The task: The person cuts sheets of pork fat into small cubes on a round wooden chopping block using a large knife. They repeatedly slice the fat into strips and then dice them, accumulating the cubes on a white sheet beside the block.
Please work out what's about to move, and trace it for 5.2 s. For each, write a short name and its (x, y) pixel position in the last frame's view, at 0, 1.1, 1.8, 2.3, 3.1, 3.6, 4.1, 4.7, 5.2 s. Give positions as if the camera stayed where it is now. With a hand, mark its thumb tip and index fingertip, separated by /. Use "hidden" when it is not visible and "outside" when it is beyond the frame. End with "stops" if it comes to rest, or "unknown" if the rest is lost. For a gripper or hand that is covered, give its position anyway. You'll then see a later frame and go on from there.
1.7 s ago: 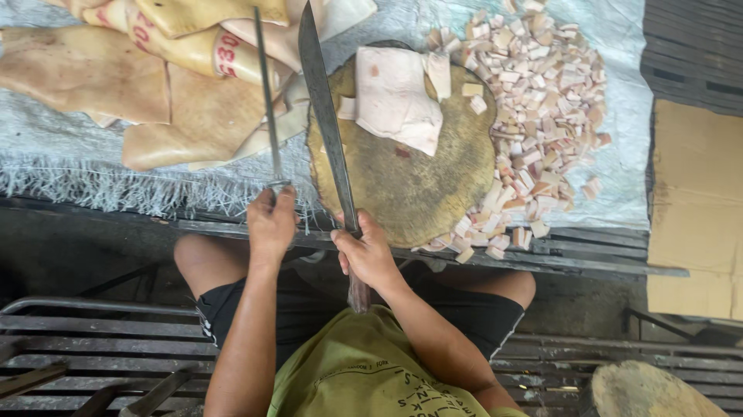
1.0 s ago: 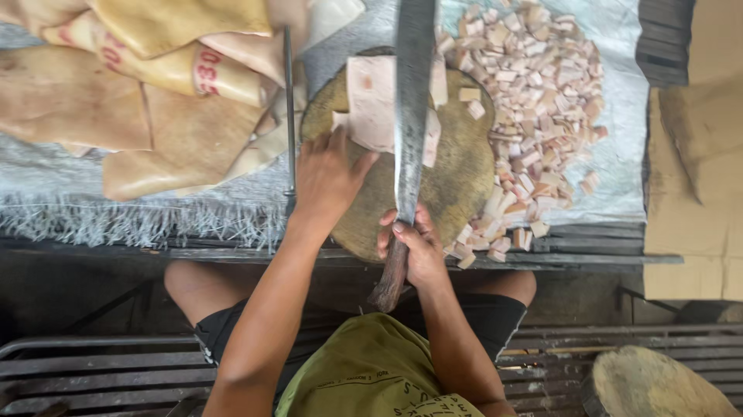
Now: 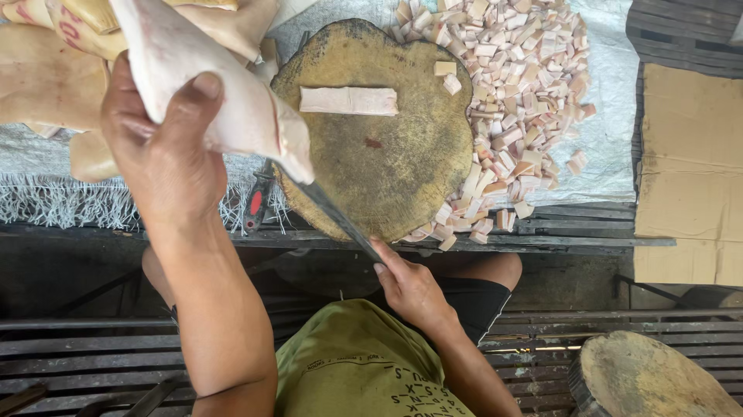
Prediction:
large knife: (334, 214) (440, 153) (465, 162) (491, 167) (457, 150) (467, 152) (473, 161) (467, 174) (479, 156)
pale sheet of pork fat: (209, 81) (341, 127) (302, 153) (302, 153) (302, 153) (298, 103) (337, 109) stops
long strip of pork fat: (348, 101) (348, 101) (348, 101) (348, 101) (348, 101) (375, 87) (400, 74) (410, 187) (413, 194)
left hand: (209, 87)/(190, 58) (302, 133)/(316, 83) (352, 104)/(346, 97) (443, 126)/(428, 127) (388, 164)/(380, 146) (381, 107)/(390, 76) (402, 87)/(388, 73) (383, 170)/(371, 143) (362, 221)/(371, 192)
right hand: (377, 269)/(375, 236) (443, 230)/(456, 199) (455, 232)/(473, 202) (471, 235)/(491, 208) (447, 222)/(464, 192) (455, 225)/(474, 196) (461, 233)/(478, 205) (459, 250)/(476, 221) (471, 267)/(493, 240)

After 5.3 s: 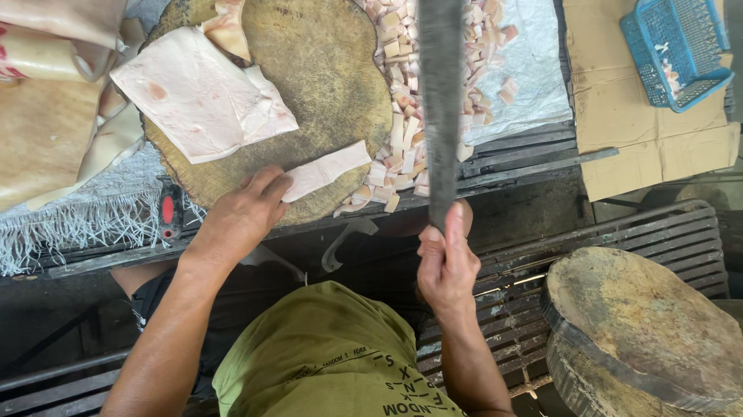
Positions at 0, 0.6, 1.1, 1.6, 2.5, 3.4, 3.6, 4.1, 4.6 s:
large knife: (442, 116) (393, 111) (364, 134) (357, 144) (413, 116) (369, 151) (339, 184) (397, 131) (412, 124)
pale sheet of pork fat: (202, 97) (202, 97) (202, 97) (202, 97) (202, 97) (202, 97) (202, 97) (224, 101) (310, 97)
long strip of pork fat: (325, 170) (333, 166) (335, 164) (337, 160) (343, 158) (330, 162) hidden hidden hidden
left hand: (286, 208)/(287, 180) (281, 198)/(298, 174) (290, 192)/(307, 169) (295, 189)/(313, 168) (306, 179)/(326, 159) (302, 180)/(314, 159) (211, 141)/(162, 111) (195, 95)/(146, 78) (272, 64)/(250, 46)
right hand: (434, 232)/(457, 205) (407, 233)/(422, 204) (402, 234)/(405, 200) (394, 237)/(395, 203) (411, 241)/(434, 217) (401, 253)/(412, 220) (395, 270)/(400, 236) (423, 212)/(431, 188) (424, 207)/(435, 176)

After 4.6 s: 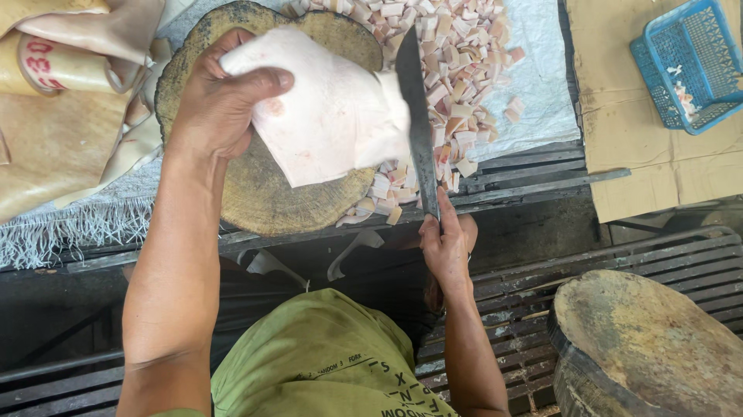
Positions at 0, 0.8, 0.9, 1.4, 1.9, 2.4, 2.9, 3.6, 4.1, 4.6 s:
large knife: (420, 139) (388, 153) (386, 151) (381, 152) (383, 145) (319, 163) (592, 288) (332, 154) (335, 168) (377, 157)
pale sheet of pork fat: (322, 110) (310, 178) (310, 173) (319, 176) (295, 155) (282, 181) (289, 173) (277, 191) (283, 191) (294, 173)
left hand: (288, 79)/(270, 62) (322, 137)/(297, 109) (311, 144)/(280, 102) (331, 153)/(314, 126) (284, 180)/(270, 167) (265, 199)/(258, 189) (265, 192)/(260, 183) (265, 216)/(254, 197) (269, 215)/(258, 196) (278, 204)/(265, 178)
right hand: (430, 220)/(441, 190) (410, 239)/(419, 207) (409, 245)/(419, 212) (401, 235)/(407, 201) (406, 239)/(414, 206) (368, 254)/(365, 220) (458, 272)/(501, 281) (372, 244)/(373, 204) (380, 265)/(379, 230) (397, 266)/(414, 231)

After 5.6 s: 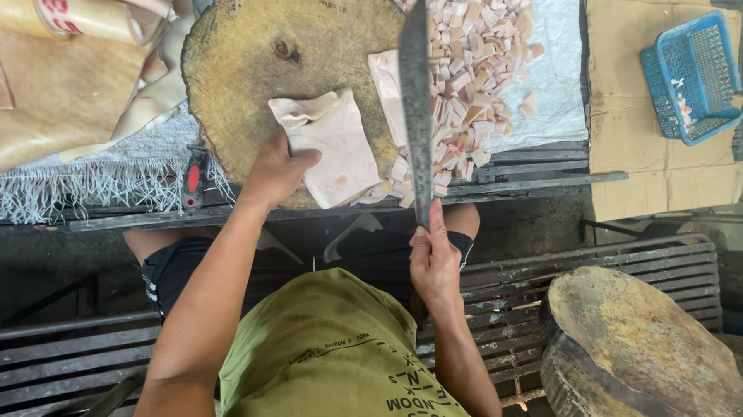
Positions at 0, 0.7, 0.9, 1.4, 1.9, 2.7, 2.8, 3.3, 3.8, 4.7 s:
large knife: (418, 122) (533, 111) (462, 127) (358, 152) (532, 116) (489, 110) (623, 166) (372, 157) (581, 139) (447, 119)
pale sheet of pork fat: (331, 147) (327, 144) (334, 143) (319, 157) (326, 146) (325, 148) (326, 150) (314, 159) (311, 159) (302, 162)
left hand: (317, 151)/(307, 136) (316, 150)/(304, 142) (317, 153)/(306, 139) (314, 160)/(309, 142) (314, 159)/(305, 144) (312, 163)/(304, 140) (312, 160)/(306, 140) (311, 172)/(300, 148) (310, 166)/(298, 149) (301, 177)/(282, 154)
right hand: (424, 235)/(439, 202) (471, 241)/(508, 222) (392, 226)/(393, 192) (393, 232)/(398, 195) (471, 239)/(508, 224) (463, 234)/(494, 202) (506, 254)/(564, 248) (401, 248)/(407, 213) (465, 262)/(511, 256) (421, 247)/(444, 221)

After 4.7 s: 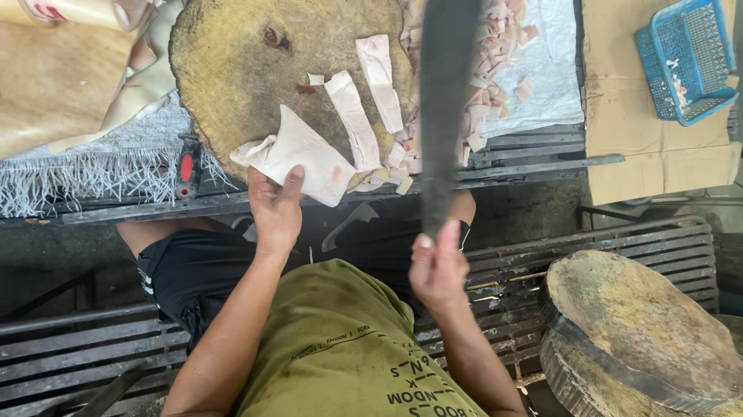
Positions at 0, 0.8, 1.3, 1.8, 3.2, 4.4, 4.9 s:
large knife: (443, 110) (410, 134) (361, 127) (362, 145) (345, 138) (331, 139) (426, 134)
pale sheet of pork fat: (300, 156) (319, 157) (325, 158) (325, 164) (319, 152) (317, 160) (331, 160)
tapered strip of pork fat: (380, 81) (383, 56) (396, 68) stops
narrow strip of pork fat: (353, 119) (377, 92) (386, 97) stops
left hand: (298, 170)/(279, 148) (314, 149)/(315, 127) (318, 151)/(315, 130) (315, 156)/(315, 137) (291, 160)/(294, 133) (279, 182)/(302, 162) (286, 184)/(307, 162)
right hand: (419, 238)/(442, 212) (423, 228)/(438, 196) (398, 227)/(408, 188) (399, 243)/(403, 209) (386, 230)/(388, 196) (377, 237)/(381, 203) (393, 237)/(391, 207)

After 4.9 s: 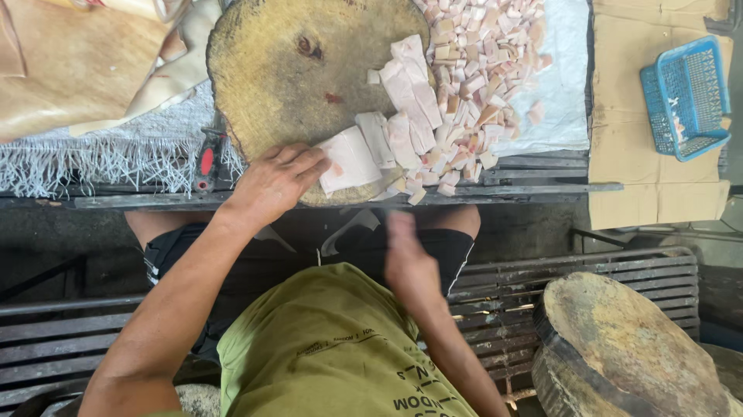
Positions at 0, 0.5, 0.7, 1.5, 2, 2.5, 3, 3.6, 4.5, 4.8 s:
large knife: (445, 141) (600, 145) (341, 162) (457, 146) (468, 142) (453, 98) (443, 98) (455, 103) (363, 119) (446, 108)
pale sheet of pork fat: (346, 160) (338, 160) (332, 178) hidden hidden hidden hidden hidden hidden hidden
bunch of pork fat strips: hidden hidden hidden (410, 101) (406, 102) (405, 103) (391, 103) (386, 77) stops
left hand: (300, 181)/(322, 161) (313, 176)/(315, 159) (306, 182)/(322, 164) (378, 173)/(413, 138) (422, 164)/(445, 95) (405, 165)/(437, 84) (362, 179)/(436, 127) (361, 112)/(377, 59) (343, 179)/(341, 148) (338, 177)/(339, 155)
right hand: (401, 240)/(402, 210) (467, 258)/(523, 250) (385, 248)/(387, 211) (445, 206)/(458, 179) (452, 201)/(466, 175) (441, 154)/(455, 129) (431, 158)/(445, 132) (438, 167)/(452, 141) (397, 225)/(403, 190) (435, 231)/(460, 203)

